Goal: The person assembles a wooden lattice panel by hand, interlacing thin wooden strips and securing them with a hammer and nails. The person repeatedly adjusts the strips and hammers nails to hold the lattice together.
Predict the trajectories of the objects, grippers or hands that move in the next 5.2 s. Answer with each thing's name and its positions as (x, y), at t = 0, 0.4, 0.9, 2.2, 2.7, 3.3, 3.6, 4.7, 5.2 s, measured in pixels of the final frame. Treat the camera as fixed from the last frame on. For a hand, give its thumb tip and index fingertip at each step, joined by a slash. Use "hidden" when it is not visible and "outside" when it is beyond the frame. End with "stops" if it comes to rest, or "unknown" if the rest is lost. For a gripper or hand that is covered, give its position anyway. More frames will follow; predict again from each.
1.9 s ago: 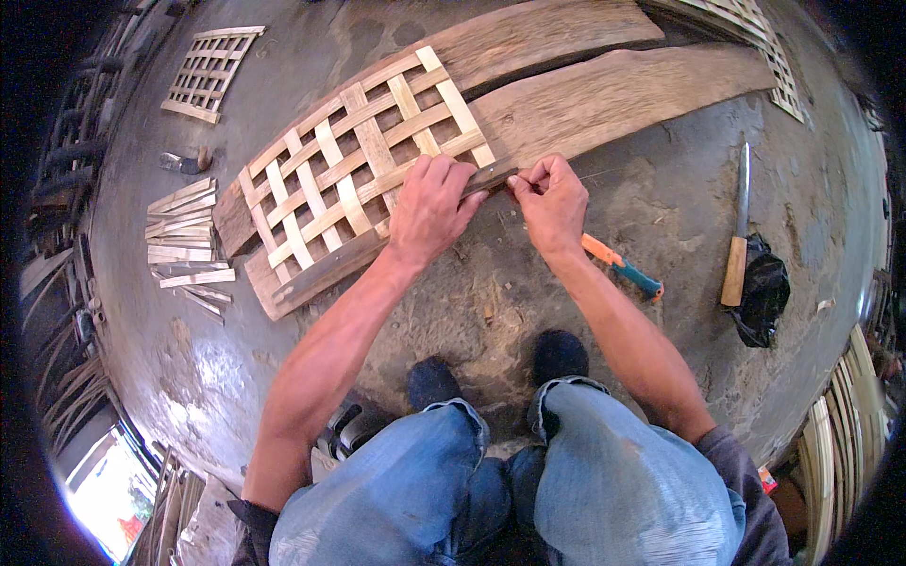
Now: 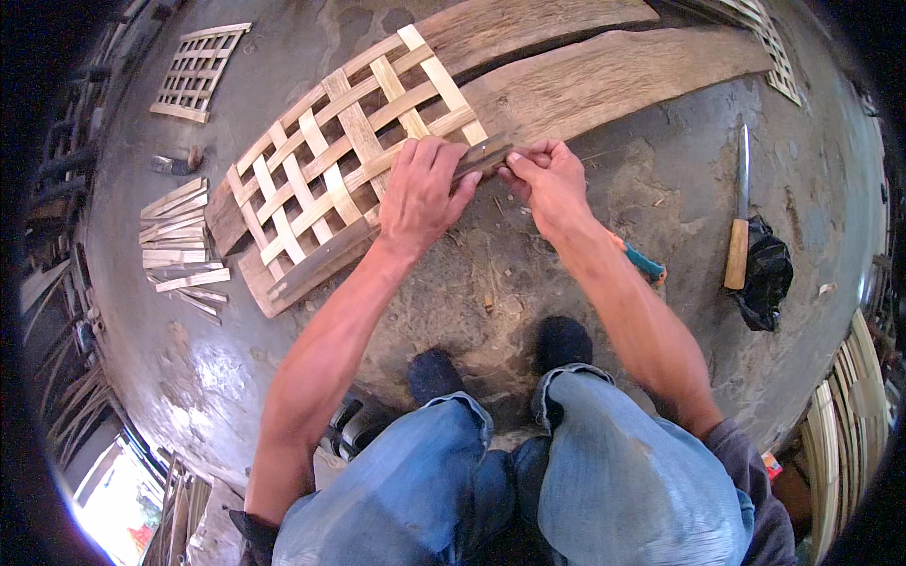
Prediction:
woven wooden lattice panel with dark edge strip: (351, 156) (348, 152) (344, 152) (352, 150) (354, 148) (354, 153) (355, 153) (363, 113) (357, 135)
left hand: (472, 176)/(461, 149) (472, 175)/(464, 150) (474, 177)/(467, 148) (475, 179)/(467, 154) (471, 175)/(462, 148) (469, 171)/(463, 143) (470, 174)/(464, 146) (432, 183)/(416, 141) (447, 185)/(439, 149)
right hand: (509, 153)/(522, 147) (509, 152)/(522, 143) (514, 142)/(510, 123) (504, 140)/(509, 134) (501, 136)/(505, 130) (500, 146)/(501, 133) (503, 142)/(505, 133) (481, 147)/(469, 144) (491, 149)/(484, 144)

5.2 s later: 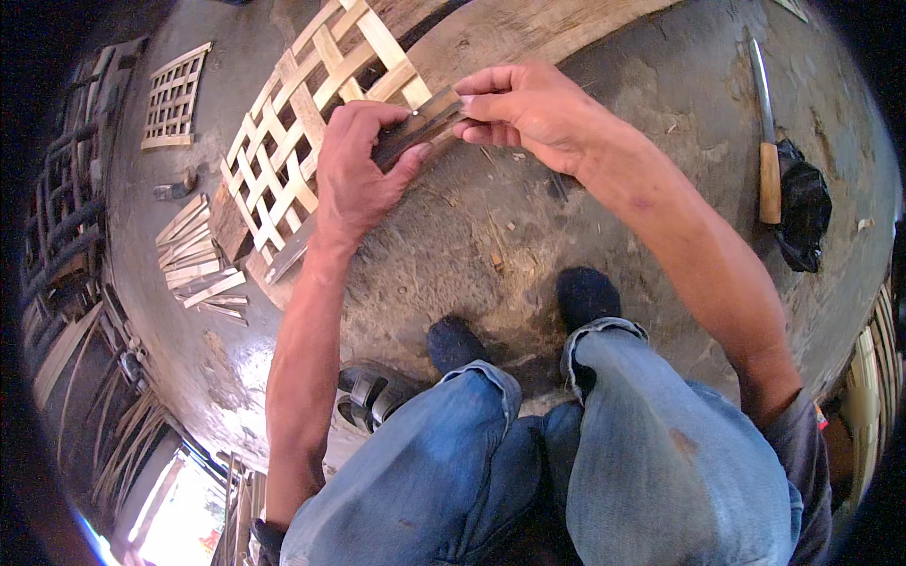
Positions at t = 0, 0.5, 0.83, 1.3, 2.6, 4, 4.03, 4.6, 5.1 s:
woven wooden lattice panel with dark edge strip: (311, 120) (318, 131) (315, 134) (323, 144) (309, 131) (396, 178) (395, 179) (401, 197) (403, 199)
claw hammer with orange and teal handle: (558, 187) (558, 187) (558, 187) (607, 168) (594, 174) (601, 186) stops
left hand: (420, 147)/(401, 112) (441, 140)/(427, 109) (444, 139)/(429, 110) (448, 137)/(433, 109) (357, 182)/(338, 157) (310, 223)/(342, 201) (309, 224)/(342, 203) (311, 247)/(350, 219) (289, 261)/(342, 209)
right hand: (456, 99)/(452, 95) (470, 105)/(473, 94) (499, 106)/(504, 87) (626, 190)/(628, 163) (611, 189)/(617, 164) (226, 46)/(286, 19) (225, 49)/(289, 20) (214, 67)/(267, 27) (182, 67)/(218, 37)

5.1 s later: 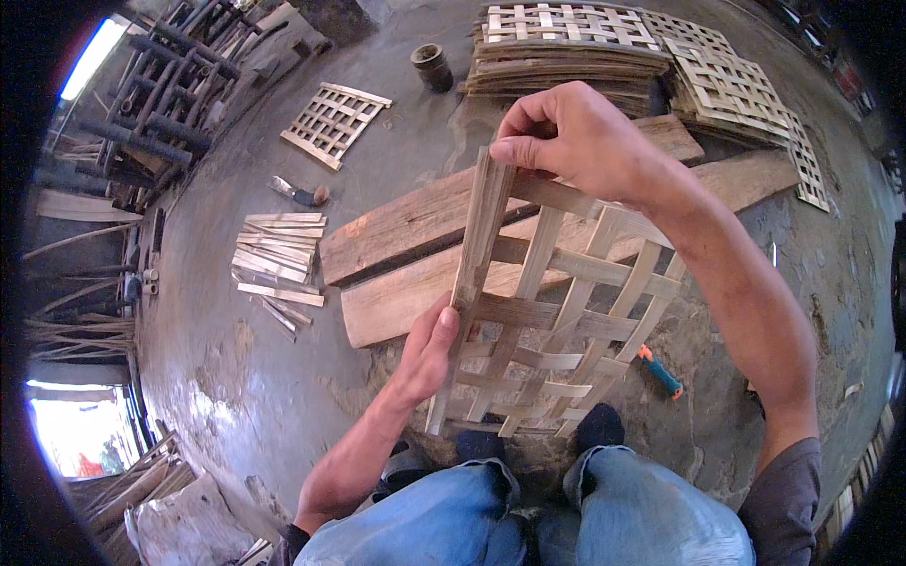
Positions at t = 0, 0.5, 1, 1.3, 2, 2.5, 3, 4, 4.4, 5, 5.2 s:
woven wooden lattice panel with dark edge strip: (549, 304) (436, 204) (457, 238) (467, 248) (462, 245) (460, 243) (461, 247) (455, 248) (456, 250) (458, 248) (453, 254)
claw hammer with orange and teal handle: (647, 357) (647, 357) (647, 357) (647, 357) (647, 357) (647, 357) (647, 357) (610, 277) (599, 265) (597, 270) (620, 252)
left hand: (449, 307)/(478, 297) (354, 267)/(355, 224) (474, 296)/(481, 257) (497, 314)/(492, 278) (550, 295)/(546, 268) (546, 284)/(542, 259) (549, 286)/(545, 263) stops
right hand: (491, 159)/(502, 154) (523, 35)/(525, 47) (585, 230)/(576, 227) (584, 264)/(576, 257) (575, 273)/(575, 261) (571, 261)/(577, 252) (586, 257)/(588, 249) (614, 289)/(611, 284) (608, 274)/(605, 271) (607, 284)/(610, 279) (618, 276)/(618, 267)

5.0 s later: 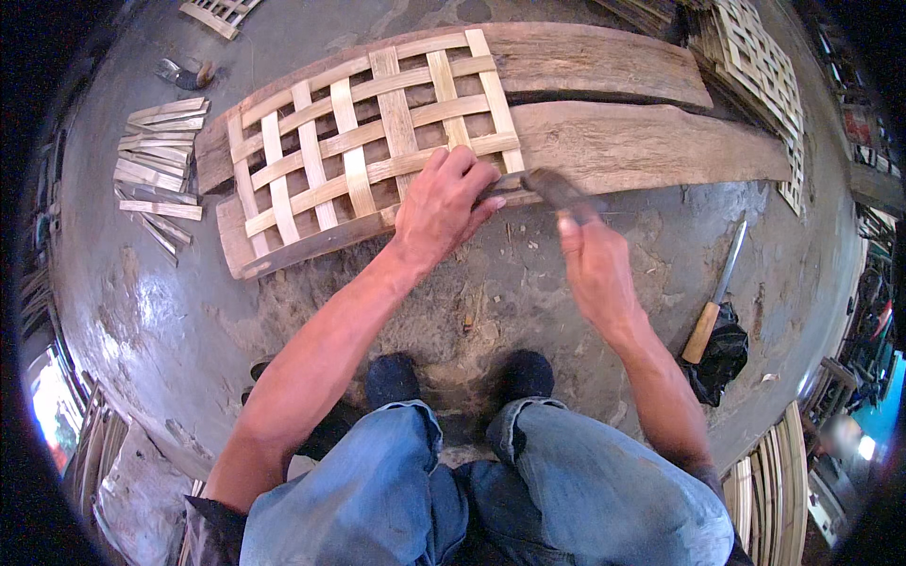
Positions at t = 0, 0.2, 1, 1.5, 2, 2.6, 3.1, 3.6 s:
woven wooden lattice panel with dark edge strip: (371, 141) (363, 150) (366, 146) (367, 147) (356, 150) (365, 132) (327, 86) (362, 166)
claw hammer with orange and teal handle: (569, 209) (622, 208) (559, 204) (563, 201) (587, 225) (589, 305) stops
left hand: (494, 204)/(491, 177) (488, 205)/(484, 180) (492, 205)/(486, 180) (492, 202)/(487, 177) (486, 199)/(483, 172) (308, 259)/(306, 224) (186, 225)/(188, 182) (253, 283)/(254, 257)
right hand: (574, 227)/(575, 216) (600, 230)/(597, 212) (560, 228)/(559, 226) (558, 218)/(560, 208) (572, 233)/(575, 224) (577, 308)/(596, 294) (575, 310)/(588, 295) (580, 315)/(593, 298)

